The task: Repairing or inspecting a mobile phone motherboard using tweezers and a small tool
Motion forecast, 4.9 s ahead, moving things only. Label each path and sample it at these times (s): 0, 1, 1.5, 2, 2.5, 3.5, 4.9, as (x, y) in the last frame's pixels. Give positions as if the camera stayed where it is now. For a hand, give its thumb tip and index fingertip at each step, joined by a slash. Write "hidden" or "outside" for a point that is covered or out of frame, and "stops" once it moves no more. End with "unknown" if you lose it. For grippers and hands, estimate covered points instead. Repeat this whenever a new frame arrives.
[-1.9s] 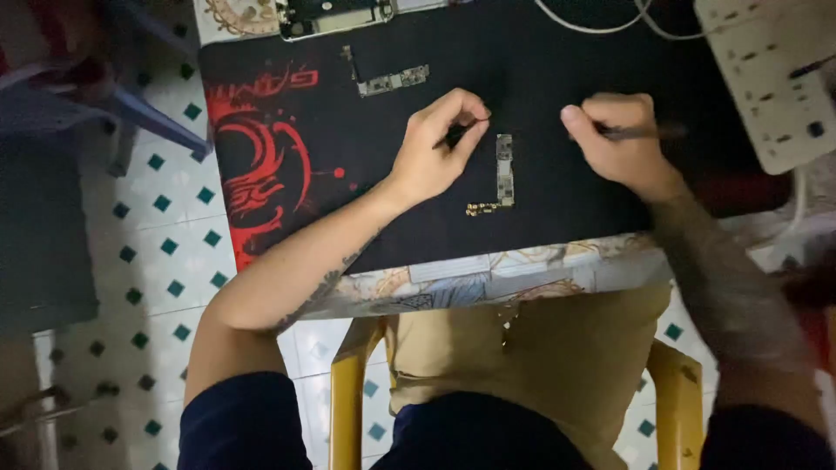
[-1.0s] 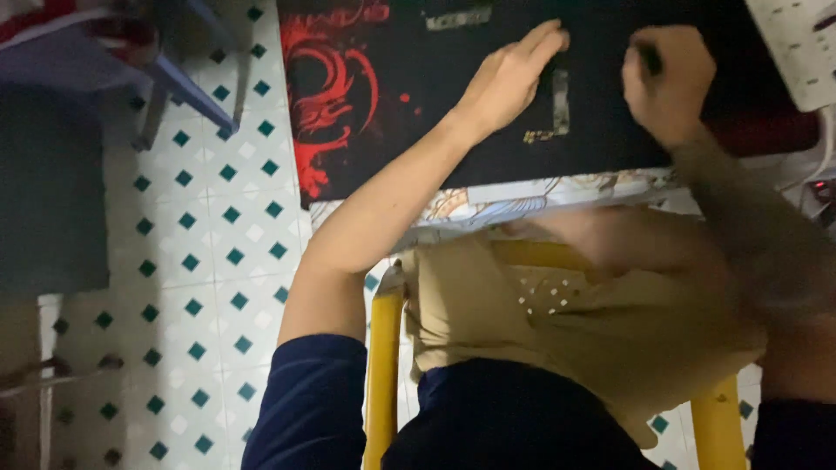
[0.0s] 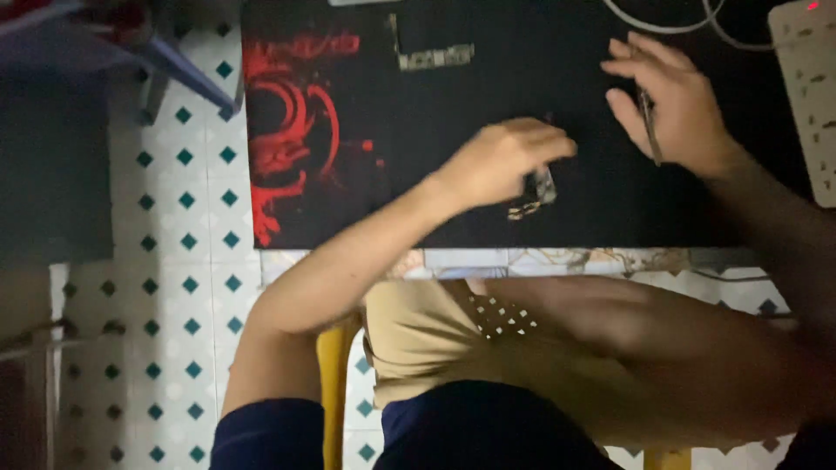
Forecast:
L-shaped phone motherboard: (543, 180) (500, 166) (517, 143) (534, 127) (529, 141) (529, 144) (532, 153)
metal tweezers: (648, 117) (588, 158) (585, 138) (607, 102) (608, 114) (600, 117) (591, 143)
thin black pry tool: (529, 181) (488, 127) (464, 94) (480, 96) (477, 108) (478, 117) (481, 151)
left hand: (527, 160)/(570, 156) (510, 70)/(528, 54) (510, 74)/(527, 64) (529, 104)/(536, 84) (520, 109)/(531, 101) (521, 111)/(528, 110) (525, 136)/(525, 125)
right hand: (614, 94)/(606, 62) (540, 159)/(542, 139) (534, 141)/(547, 121) (573, 106)/(566, 103) (560, 129)/(563, 120) (554, 124)/(557, 126) (553, 148)/(552, 128)

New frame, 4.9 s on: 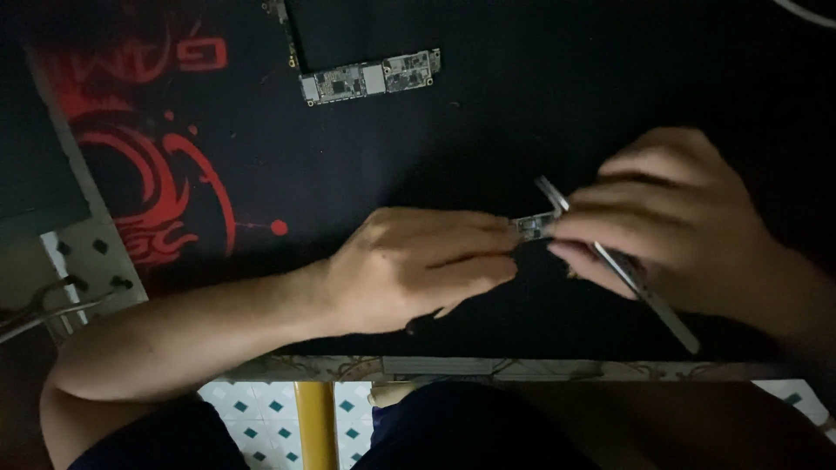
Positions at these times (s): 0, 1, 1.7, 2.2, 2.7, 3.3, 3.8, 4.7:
metal tweezers: (619, 266) (657, 275) (646, 284) (646, 289) (651, 283) (653, 285) (623, 311) (645, 284)
thin black pry tool: (426, 317) (417, 304) (425, 299) stops
left hand: (504, 278)/(504, 268) (493, 273)/(507, 268) (498, 263)/(514, 258) (494, 265)/(514, 259) (496, 264)/(513, 262) (495, 264)/(516, 259) (497, 255)/(512, 261) (495, 263)/(516, 258)
right hand: (556, 250)/(556, 227) (578, 255)/(596, 258) (573, 256)/(589, 259) (569, 253)/(590, 261) (571, 256)/(597, 267) (572, 258)/(598, 269) (562, 268)/(591, 281) (571, 258)/(593, 270)

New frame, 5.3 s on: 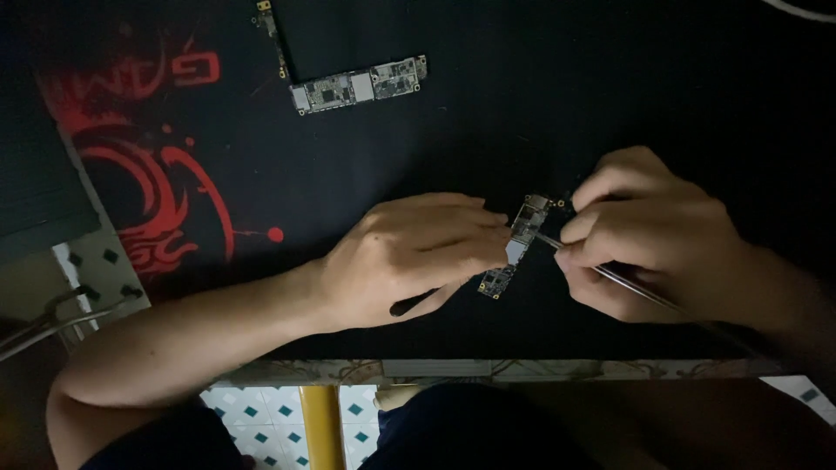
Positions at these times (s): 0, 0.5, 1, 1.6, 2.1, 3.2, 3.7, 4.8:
L-shaped phone motherboard: (519, 243) (518, 243) (518, 244) (519, 254) (514, 257) (514, 264) (508, 231) (515, 245)
metal tweezers: (632, 286) (633, 287) (636, 281) (748, 77) (762, 36) (626, 271) (646, 252) (644, 286)
thin black pry tool: (415, 302) (415, 302) (415, 302) (418, 302) (416, 302) (416, 381) (385, 307) (398, 306)
left hand: (483, 266)/(507, 261) (482, 265)/(507, 260) (486, 264)/(503, 261) (483, 269)/(509, 268) (483, 270)/(502, 274) (515, 338)/(488, 338) (474, 276)/(489, 263) (493, 265)/(492, 262)
right hand: (555, 250)/(582, 269) (558, 257)/(577, 268) (560, 254)/(580, 267) (641, 31)/(671, 37) outside (534, 240)/(539, 240) (581, 263)/(584, 252) (574, 286)/(605, 304)

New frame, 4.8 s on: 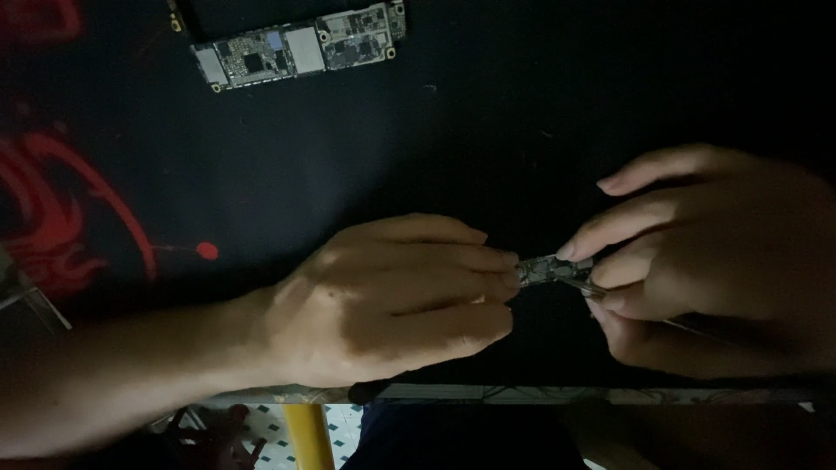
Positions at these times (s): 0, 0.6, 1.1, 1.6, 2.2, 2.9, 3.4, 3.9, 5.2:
L-shaped phone motherboard: (529, 273) (529, 273) (530, 277) (540, 295) (548, 337) (554, 372) (544, 339) (551, 352) (552, 355)
metal tweezers: (687, 326) (689, 322) (696, 322) (719, 347) (727, 365) (777, 369) (781, 363) (777, 360) (790, 358)
thin black pry tool: (371, 389) (370, 388) (378, 388) (386, 387) (390, 411) (445, 444) (421, 408) (430, 421) (429, 422)
left hand: (506, 332)/(502, 320) (507, 327)/(505, 319) (503, 322)/(503, 322) (493, 347)/(509, 336) (503, 384)/(526, 394) (534, 440)/(550, 449) (512, 398)/(534, 400) (516, 418)/(545, 415) (520, 411)/(541, 409)
right hand: (599, 323)/(629, 335) (587, 315)/(615, 332) (594, 323)/(610, 335) (614, 353)/(639, 356) (597, 352)/(665, 377) (592, 349)/(651, 373) (592, 343)/(639, 363) (605, 357)/(636, 364) (601, 340)/(643, 365)

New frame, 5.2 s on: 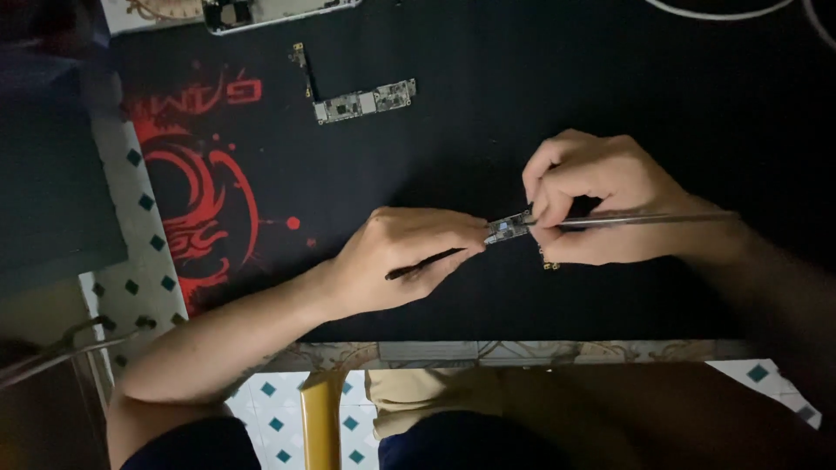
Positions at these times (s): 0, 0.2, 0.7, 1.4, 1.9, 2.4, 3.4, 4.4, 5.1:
L-shaped phone motherboard: (496, 231) (495, 231) (494, 231) (491, 235) (489, 236) (489, 235) (491, 237) (490, 235) (474, 230)
metal tweezers: (624, 219) (618, 223) (614, 226) (608, 218) (604, 221) (605, 220) (609, 222) (608, 224) (640, 206)
thin black pry tool: (426, 262) (426, 261) (427, 262) (425, 257) (425, 257) (425, 256) (426, 258) (426, 257) (401, 236)
left hand: (478, 256)/(487, 249) (476, 256)/(486, 249) (475, 259)/(488, 250) (473, 245)/(480, 245) (473, 246)/(484, 245) (474, 244)/(485, 244) (474, 246)/(482, 246) (475, 247)/(482, 247) (458, 234)/(456, 226)
right hand: (533, 239)/(551, 239) (528, 239)/(549, 237) (532, 248)/(545, 245) (527, 235)/(540, 233) (525, 235)/(538, 237) (526, 233)/(533, 236) (526, 233)/(539, 238) (523, 238)/(540, 239) outside/(583, 450)

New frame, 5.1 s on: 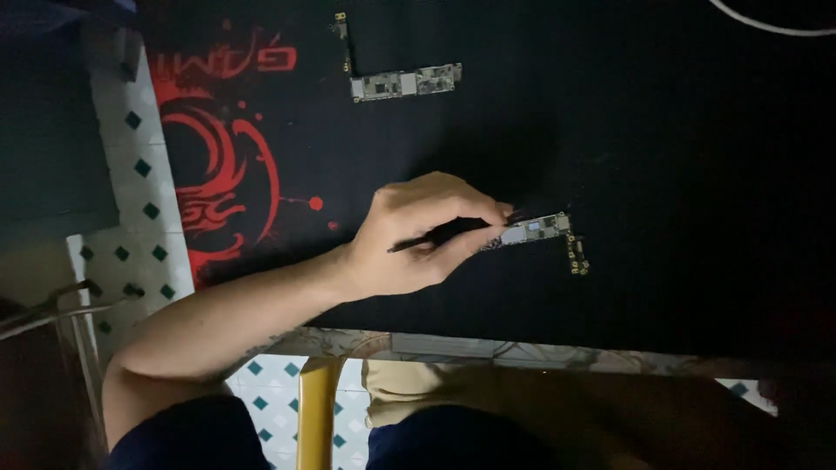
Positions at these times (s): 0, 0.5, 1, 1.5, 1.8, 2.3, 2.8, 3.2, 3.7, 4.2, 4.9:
L-shaped phone motherboard: (521, 232) (517, 235) (527, 231) (520, 224) (518, 221) (518, 211) stops
metal tweezers: (671, 220) (678, 213) (714, 212) (614, 240) (625, 228) (609, 207) (617, 240) (617, 241) (615, 239) (616, 240) (558, 255)
thin black pry tool: (443, 232) (441, 244) (451, 253) (426, 287) (421, 261) (421, 255) (426, 260) stops
left hand: (502, 235)/(504, 227) (495, 243)/(504, 240) (510, 246)/(515, 248) (495, 263)/(504, 255) (492, 230)/(496, 227) (493, 234)/(500, 229) stops
right hand: outside/(601, 462) (669, 202)/(683, 228) (641, 173)/(608, 189) (575, 235)/(550, 220) (600, 235)/(563, 215) (610, 223)/(558, 199) (571, 247)/(554, 241) (571, 253)/(558, 241) (574, 252)/(557, 237) (571, 245)/(555, 238) (565, 267)/(561, 256)

